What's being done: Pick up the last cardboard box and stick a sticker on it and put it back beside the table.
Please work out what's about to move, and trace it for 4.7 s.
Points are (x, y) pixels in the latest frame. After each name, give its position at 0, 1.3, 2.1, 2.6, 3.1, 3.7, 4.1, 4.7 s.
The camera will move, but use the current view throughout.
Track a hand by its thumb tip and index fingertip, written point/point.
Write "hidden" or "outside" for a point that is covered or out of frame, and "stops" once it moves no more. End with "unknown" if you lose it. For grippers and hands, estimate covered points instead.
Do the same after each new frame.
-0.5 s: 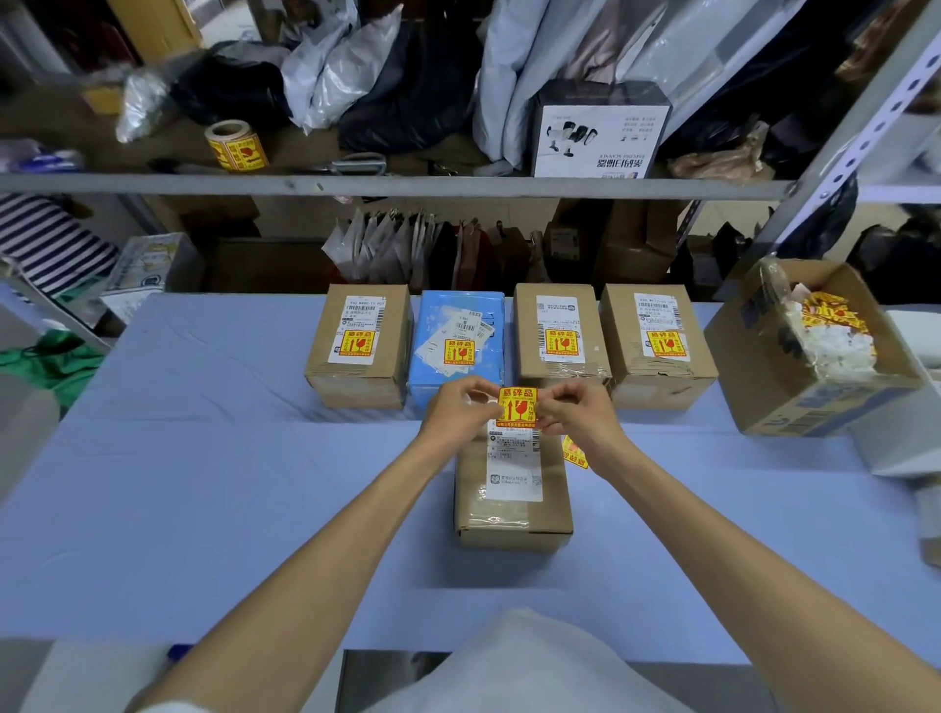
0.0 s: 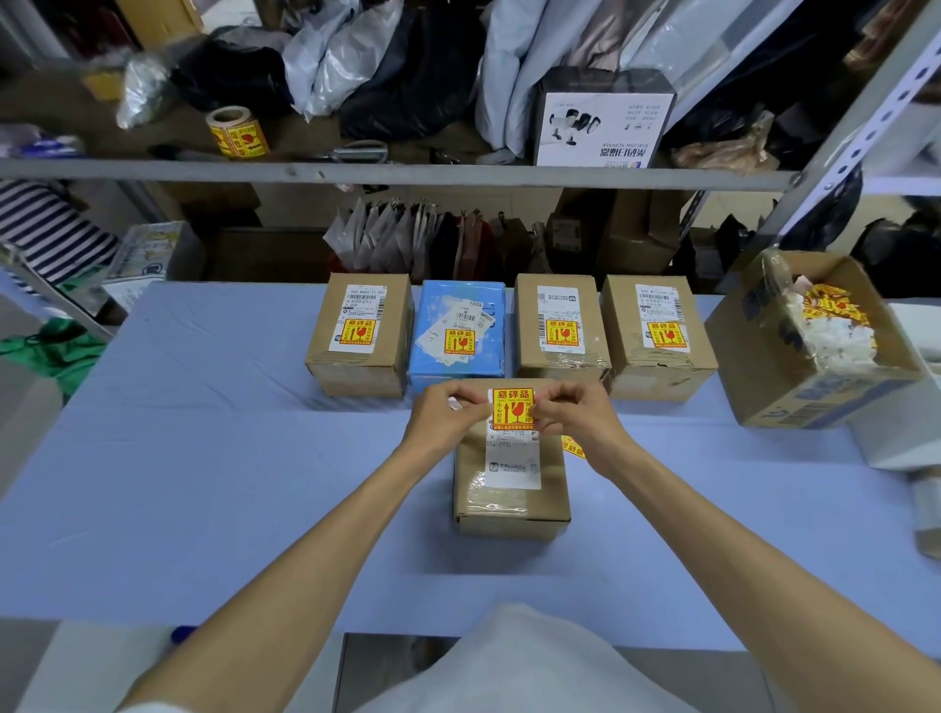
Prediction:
yellow and red fragile sticker: (512, 409) (510, 452) (511, 458) stops
white sticker backing paper: hidden hidden hidden (470, 441) (471, 438) (512, 384) (556, 363) (564, 353)
left hand: (491, 403)/(486, 398) (495, 461)/(489, 451) (502, 464)/(482, 455) (501, 443)/(488, 447) (496, 451)/(485, 442) (520, 374)/(530, 403) (543, 355)/(545, 361) (567, 346)/(567, 350)
right hand: (531, 409)/(533, 407) (525, 469)/(533, 453) (515, 472)/(537, 453) (516, 445)/(537, 445) (521, 427)/(542, 432) (511, 395)/(506, 377) (545, 360)/(548, 363) (563, 353)/(563, 350)

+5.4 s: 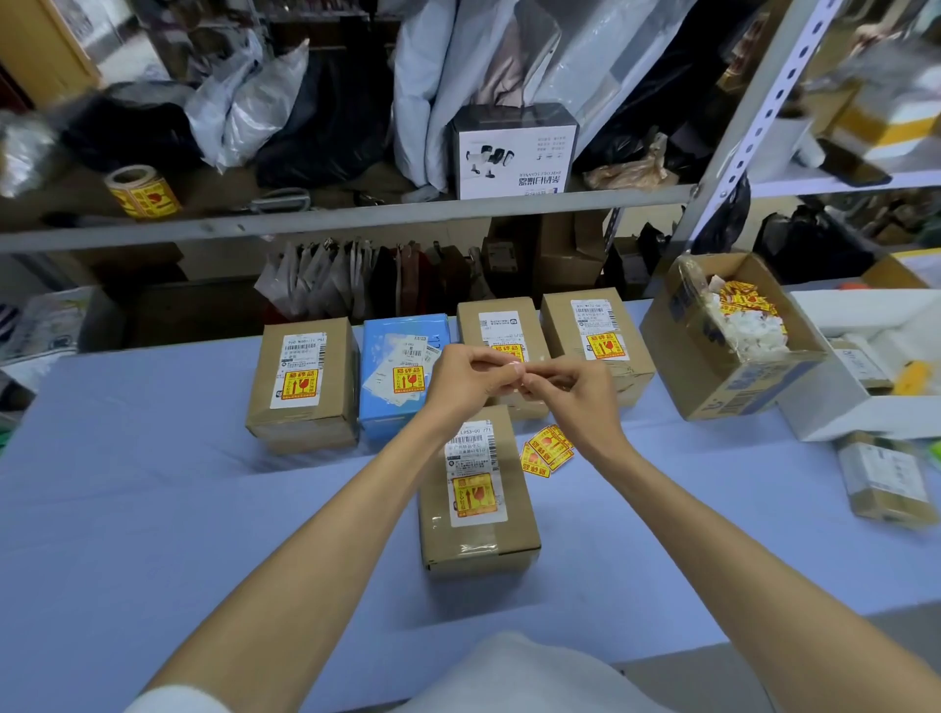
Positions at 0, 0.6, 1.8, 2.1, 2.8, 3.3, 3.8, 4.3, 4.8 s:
brown cardboard box with white label: (476, 488) (476, 488) (476, 488) (476, 488) (475, 487) (394, 525) (197, 544) (124, 459) (176, 396)
yellow and red fragile sticker: (473, 495) (473, 495) (473, 495) (473, 495) (473, 499) (393, 532) (195, 548) (123, 465) (171, 402)
white sticker backing paper: (520, 378) (579, 372) hidden hidden hidden hidden hidden hidden hidden
left hand: (523, 369)/(520, 364) (578, 363)/(583, 360) (677, 325)/(671, 320) (539, 380)/(535, 376) (471, 513)/(430, 468) (386, 548)/(330, 509) (180, 565)/(130, 534) (110, 480)/(69, 451) (158, 411)/(129, 377)
right hand: (523, 376)/(515, 363) (585, 369)/(580, 363) (753, 309)/(745, 317) (597, 367)/(598, 372) (499, 497)/(515, 447) (417, 527)/(434, 466) (213, 542)/(246, 477) (135, 465)/(165, 417) (177, 414)/(217, 375)

